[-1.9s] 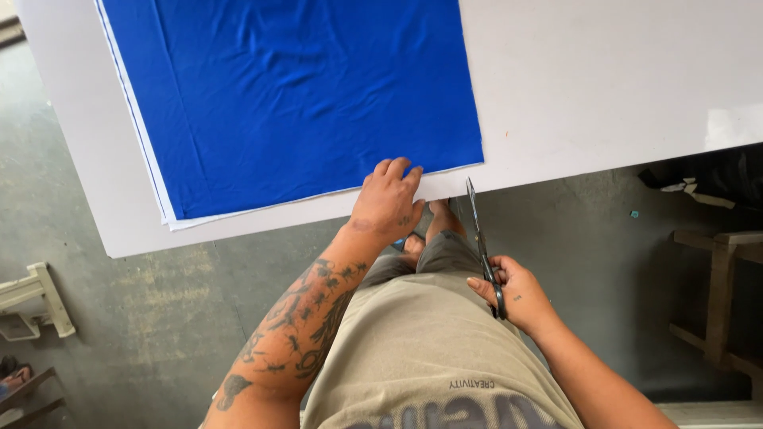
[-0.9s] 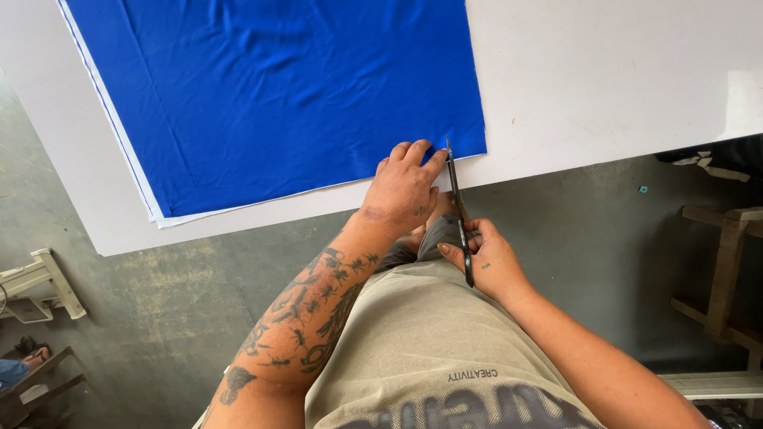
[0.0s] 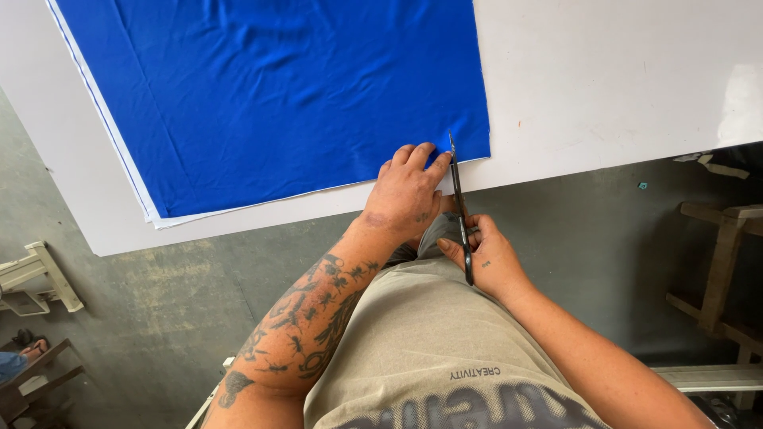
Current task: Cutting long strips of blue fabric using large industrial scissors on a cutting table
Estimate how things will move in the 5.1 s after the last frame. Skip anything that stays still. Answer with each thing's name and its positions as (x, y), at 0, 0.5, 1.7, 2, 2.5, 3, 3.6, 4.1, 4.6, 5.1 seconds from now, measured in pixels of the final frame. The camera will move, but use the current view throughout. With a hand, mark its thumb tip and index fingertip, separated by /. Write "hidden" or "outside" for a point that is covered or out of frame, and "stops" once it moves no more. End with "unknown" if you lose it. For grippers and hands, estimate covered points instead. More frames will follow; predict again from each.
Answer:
large black scissors: (459, 205) (462, 204) (455, 160) (457, 161) (450, 131) (446, 104) (447, 116) (455, 144) (447, 113) (447, 112)
left hand: (437, 193)/(447, 154) (436, 196)/(446, 161) (425, 205)/(437, 187) (423, 204)/(434, 190) (422, 203)/(431, 194) (380, 92)/(367, 44) (346, 75)/(315, 18) (206, 119)/(169, 114) (395, 95)/(373, 33) (402, 99)/(377, 32)
right hand: (438, 242)/(463, 228) (442, 239)/(465, 228) (431, 199)/(461, 192) (435, 199)/(460, 195) (429, 167)/(457, 166) (421, 141)/(452, 145) (432, 155)/(455, 153) (439, 190)/(460, 180) (423, 150)/(450, 149) (423, 147)/(448, 150)

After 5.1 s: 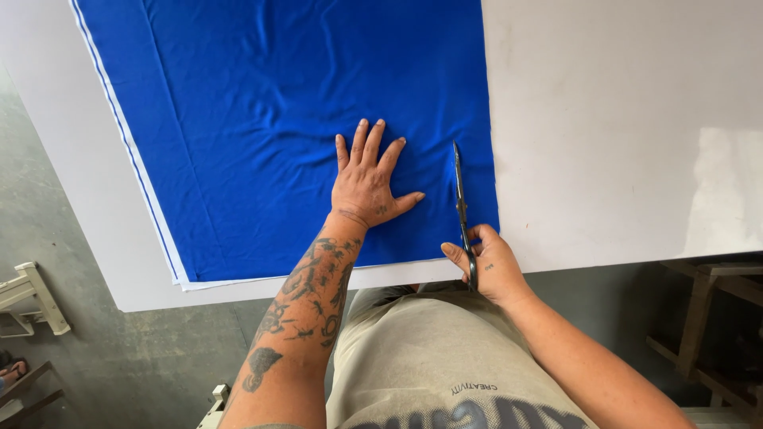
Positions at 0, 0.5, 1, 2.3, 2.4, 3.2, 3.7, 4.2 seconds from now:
large black scissors: (463, 211) (461, 188) (457, 157) (447, 97) (446, 98) (438, 40) (435, 25) outside
left hand: (423, 195)/(404, 138) (423, 197)/(404, 140) (422, 198)/(404, 141) (421, 199)/(402, 143) (421, 198)/(403, 142) (420, 198)/(401, 142) (419, 198)/(401, 144) (398, 168)/(403, 146)
right hand: (441, 244)/(461, 241) (439, 219)/(464, 217) (434, 188)/(460, 190) (422, 125)/(449, 137) (422, 125)/(449, 137) (408, 63)/(439, 88) (405, 42)/(436, 67) (405, 20)/(432, 39)

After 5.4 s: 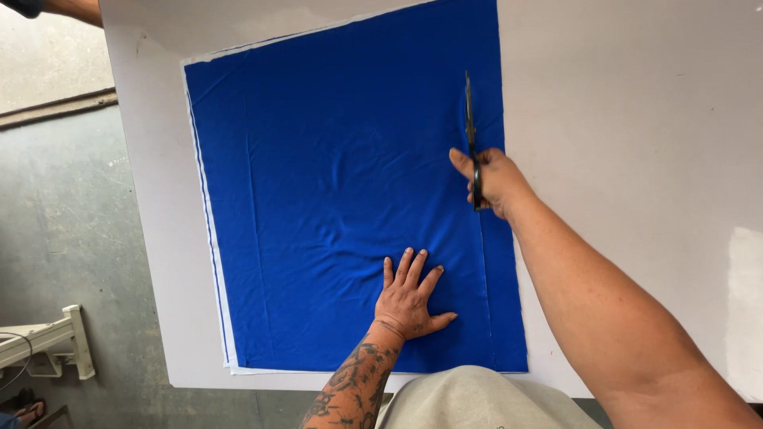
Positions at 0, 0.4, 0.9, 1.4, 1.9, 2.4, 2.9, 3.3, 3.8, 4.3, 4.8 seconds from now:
large black scissors: (471, 133) (471, 119) (472, 96) (472, 76) (472, 61) (502, 179) (531, 288) (552, 371) outside outside (468, 418)
blue fabric strip: (498, 232) (498, 232) (498, 232) (498, 232) (498, 232) (520, 252) (531, 263) (578, 176) (559, 300) stops
left hand: (454, 316)/(441, 267) (454, 318)/(441, 269) (455, 321)/(443, 271) (455, 322)/(446, 272) (456, 323)/(448, 272) (467, 315)/(455, 265) (459, 319)/(448, 267) (459, 311)/(449, 264) (440, 361)/(428, 340) (432, 383)/(426, 353) (449, 394)/(457, 360)
right hand: (450, 147)/(470, 166) (448, 136)/(470, 149) (448, 112)/(474, 124) (449, 93)/(479, 94) (448, 69)/(475, 82) unknown

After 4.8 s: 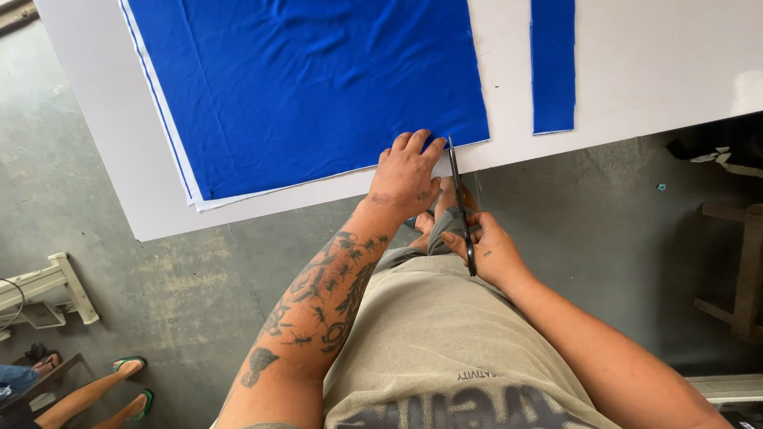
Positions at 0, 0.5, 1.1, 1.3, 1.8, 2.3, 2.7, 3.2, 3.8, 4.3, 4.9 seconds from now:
large black scissors: (460, 203) (459, 193) (460, 190) (462, 192) (456, 164) (452, 153) (452, 142) (445, 109) (437, 74) (433, 48) (429, 17)
left hand: (437, 182)/(441, 142) (435, 183)/(445, 143) (435, 183)/(445, 144) (434, 183)/(445, 146) (429, 186)/(440, 154) (424, 187)/(437, 164) (423, 190)/(436, 169) (421, 189)/(435, 169) (420, 186)/(434, 173) (356, 53)/(360, 20) outside
right hand: (441, 234)/(466, 225) (439, 225)/(464, 218) (440, 221)/(465, 215) (445, 225)/(466, 219) (434, 198)/(460, 193) (432, 184)/(456, 184) (432, 174)/(453, 175) (425, 138)/(448, 145) (414, 103)/(442, 117) (408, 74)/(437, 94) (405, 44)/(437, 63)

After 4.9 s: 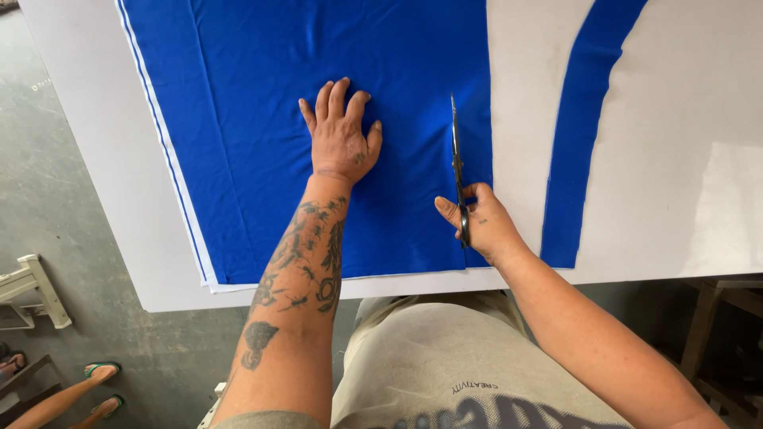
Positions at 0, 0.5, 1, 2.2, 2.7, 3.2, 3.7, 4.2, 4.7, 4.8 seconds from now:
large black scissors: (458, 167) (456, 160) (457, 134) (450, 65) (446, 27) outside outside outside outside outside
right hand: (435, 197)/(459, 200) (434, 186)/(458, 191) (432, 165)/(457, 170) (423, 90)/(451, 105) (417, 47)/(447, 77) (417, 16)/(446, 49) outside/(446, 30) outside/(444, 3) outside outside

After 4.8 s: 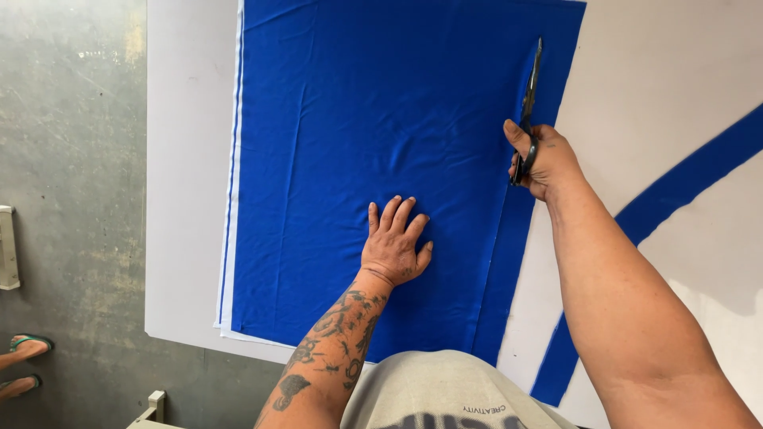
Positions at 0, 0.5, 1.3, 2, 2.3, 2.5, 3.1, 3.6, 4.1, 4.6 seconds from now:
large black scissors: (527, 107) (537, 85) (542, 70) (680, 256) (505, 409) outside outside (426, 407) (428, 403) (430, 402)
blue fabric strip: (517, 209) (517, 209) (517, 209) (615, 270) (590, 295) (530, 357) stops
left hand: (430, 246)/(425, 218) (430, 246)/(426, 219) (432, 246)/(428, 220) (428, 246)/(422, 219) (437, 242)/(428, 216) (432, 285)/(430, 258) (412, 379)/(423, 354) (408, 379)/(429, 355) (407, 379)/(431, 358) (407, 382)/(430, 361)
right hand: (504, 117)/(517, 136) (510, 92)/(527, 110) (519, 80)/(535, 93) (657, 286)/(653, 292) outside outside outside outside/(424, 422) outside/(425, 418) (406, 428)/(425, 416)

